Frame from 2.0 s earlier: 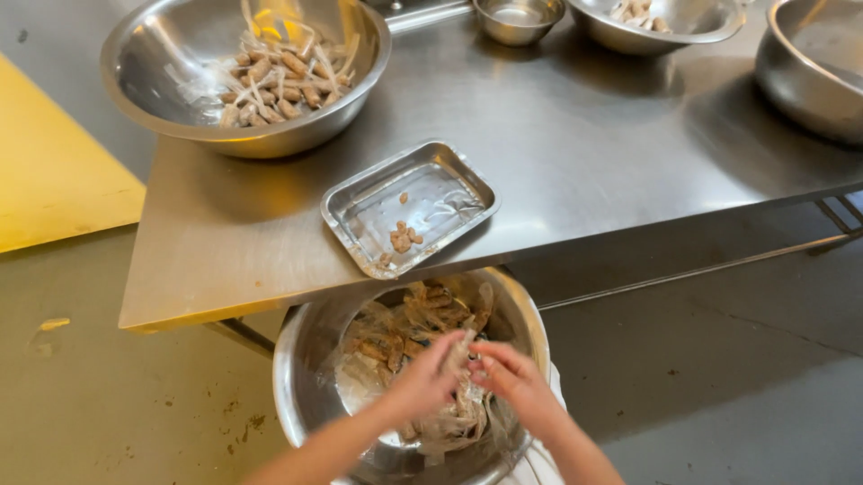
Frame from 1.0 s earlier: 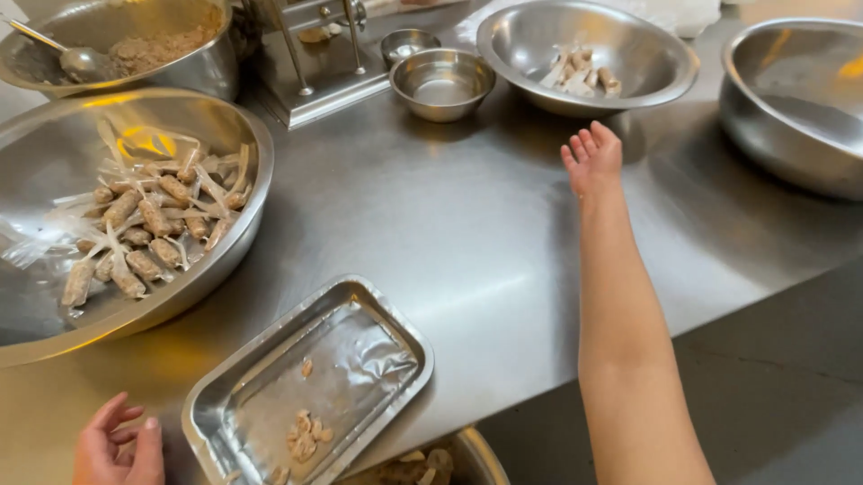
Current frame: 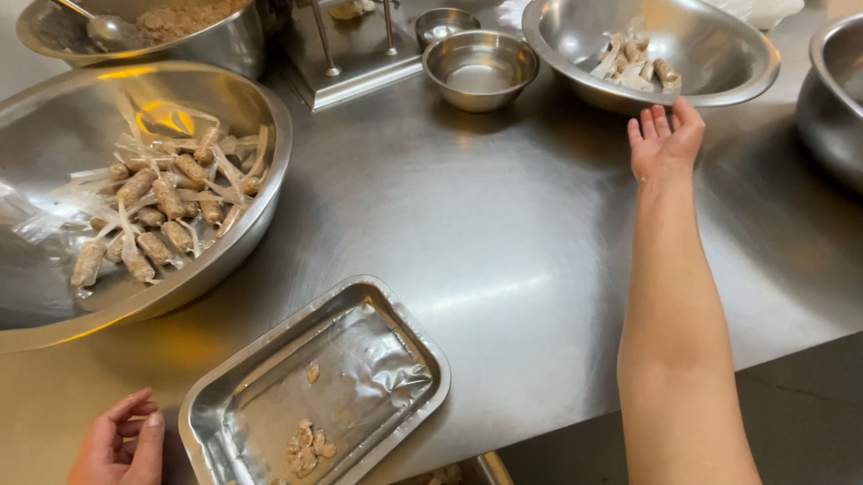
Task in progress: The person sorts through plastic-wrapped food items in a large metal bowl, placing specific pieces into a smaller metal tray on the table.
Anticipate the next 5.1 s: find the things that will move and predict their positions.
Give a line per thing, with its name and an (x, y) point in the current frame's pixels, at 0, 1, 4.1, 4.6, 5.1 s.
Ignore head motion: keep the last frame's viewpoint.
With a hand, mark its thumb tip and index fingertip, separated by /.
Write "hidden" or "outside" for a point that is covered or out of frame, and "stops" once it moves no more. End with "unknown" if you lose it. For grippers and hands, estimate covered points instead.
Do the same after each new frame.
shallow wide-rimmed steel bowl: (650, 50) (653, 68) (769, 233) (667, 101) (656, 88)
right hand: (677, 100)/(674, 114) (671, 109)/(688, 123) outside (744, 172)/(748, 169) (695, 195)/(721, 172)

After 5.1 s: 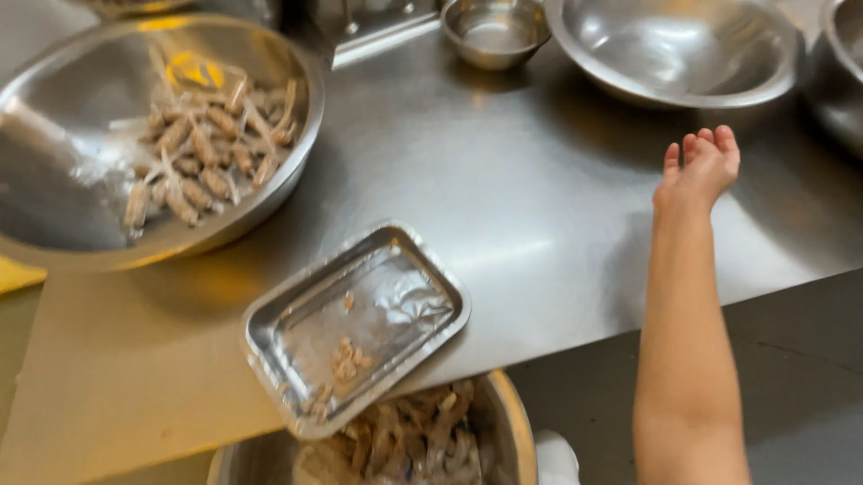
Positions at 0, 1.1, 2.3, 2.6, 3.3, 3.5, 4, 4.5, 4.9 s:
left hand: (409, 484)/(417, 469) outside outside outside outside outside outside outside outside
right hand: (699, 147)/(725, 126) outside outside outside outside outside outside outside outside

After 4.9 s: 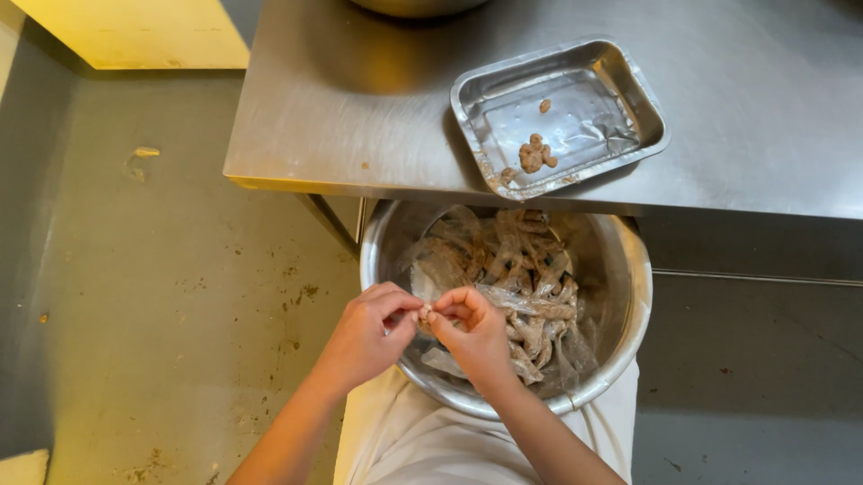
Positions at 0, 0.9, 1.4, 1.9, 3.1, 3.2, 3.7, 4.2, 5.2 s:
plastic-wrapped sausage piece: (426, 318) (474, 320) (486, 327) (493, 340) hidden hidden hidden hidden hidden
plastic-wrapped sausage piece: hidden hidden hidden hidden (569, 292) (574, 298) (573, 305) (544, 361) (584, 335)
left hand: (420, 322)/(422, 316) (471, 308)/(471, 315) (486, 326)/(489, 328) (485, 321)/(496, 333) (543, 315)/(543, 305) (556, 321)/(548, 307) (589, 293)/(589, 305) (535, 249)/(534, 281) (574, 331)/(572, 315)
right hand: (428, 318)/(438, 305) (476, 324)/(469, 341) (485, 332)/(491, 352) (490, 344)/(489, 357) (573, 302)/(569, 299) (582, 299)/(577, 298) (563, 312)/(558, 302) (554, 338)/(539, 338) (584, 338)/(583, 354)

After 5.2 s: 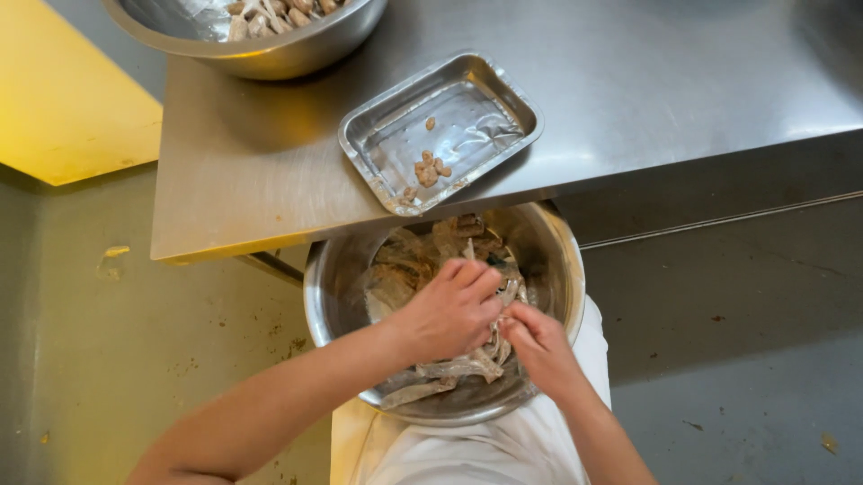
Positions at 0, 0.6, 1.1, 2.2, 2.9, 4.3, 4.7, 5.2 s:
plastic-wrapped sausage piece: (502, 321) (495, 301) (450, 326) (460, 344) (464, 338) hidden hidden hidden
plastic-wrapped sausage piece: hidden hidden hidden hidden hidden (477, 270) (440, 344) (460, 346)
left hand: (489, 320)/(483, 305) (412, 278)/(404, 228) (438, 291)/(446, 301) (453, 343)/(454, 345) (456, 313)/(461, 312) (445, 304)/(447, 297) (421, 261)/(431, 280) (447, 347)/(465, 321)
right hand: (506, 324)/(507, 339) (493, 315)/(487, 313) (462, 299)/(459, 297) (460, 345)/(466, 342) (459, 327)/(451, 332) (472, 275)/(467, 277) (439, 315)/(432, 327) (450, 333)/(441, 344)

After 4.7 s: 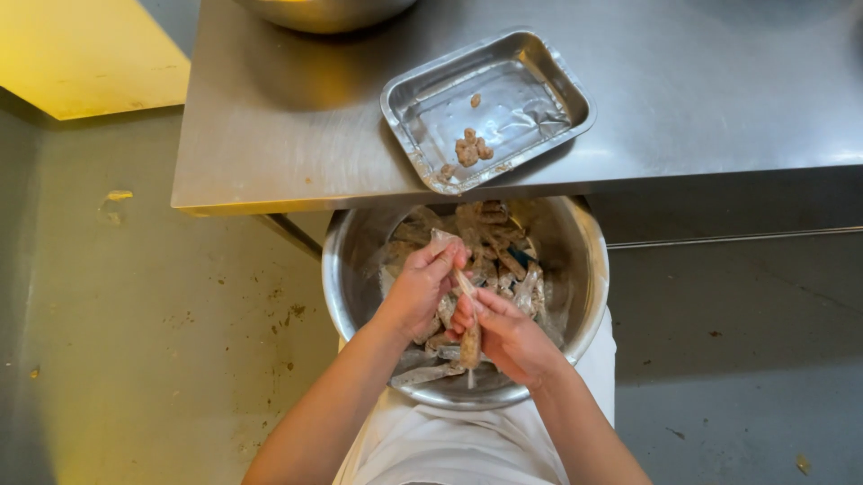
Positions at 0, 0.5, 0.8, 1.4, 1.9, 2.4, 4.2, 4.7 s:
plastic-wrapped sausage piece: (469, 330) (485, 334) (495, 326) (560, 303) (441, 308) (452, 324) (459, 344) (462, 337)
left hand: (457, 244)/(466, 264) (473, 334)/(494, 310) (483, 334)/(481, 326) (391, 168)/(433, 131) (438, 291)/(450, 312) (452, 328)/(447, 351) unknown
right hand: (473, 301)/(464, 312) (475, 320)/(465, 330) (493, 331)/(494, 344) (569, 312)/(555, 328) (444, 316)/(433, 297) (442, 313)/(444, 311) (462, 339)/(455, 337) (461, 338)/(452, 342)

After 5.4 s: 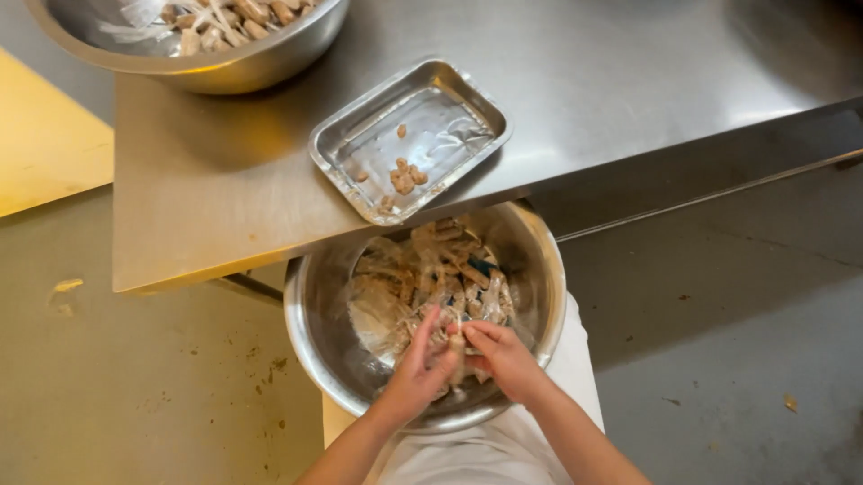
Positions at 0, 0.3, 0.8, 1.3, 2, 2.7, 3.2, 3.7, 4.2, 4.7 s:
plastic-wrapped sausage piece: (456, 350) (292, 150) hidden hidden hidden hidden hidden hidden hidden hidden
plastic-wrapped sausage piece: hidden hidden hidden (404, 324) (427, 335) (463, 330) (543, 302) (478, 308) (425, 303) (445, 339)
left hand: (449, 350)/(437, 306) (323, 211)/(299, 185) (403, 314)/(413, 304) (408, 282)/(415, 278) (374, 297)/(384, 280) (453, 333)/(458, 302) (451, 245)/(444, 240) (396, 291)/(382, 247) (420, 305)/(424, 311) (435, 333)/(447, 345)
right hand: (467, 330)/(452, 330) (442, 288)/(437, 283) (410, 266)/(403, 255) (420, 282)/(416, 270) (426, 317)/(423, 333) (455, 319)/(440, 325) (549, 312)/(543, 333) (480, 314)/(478, 318) (450, 289)/(444, 290) (454, 339)/(449, 341)

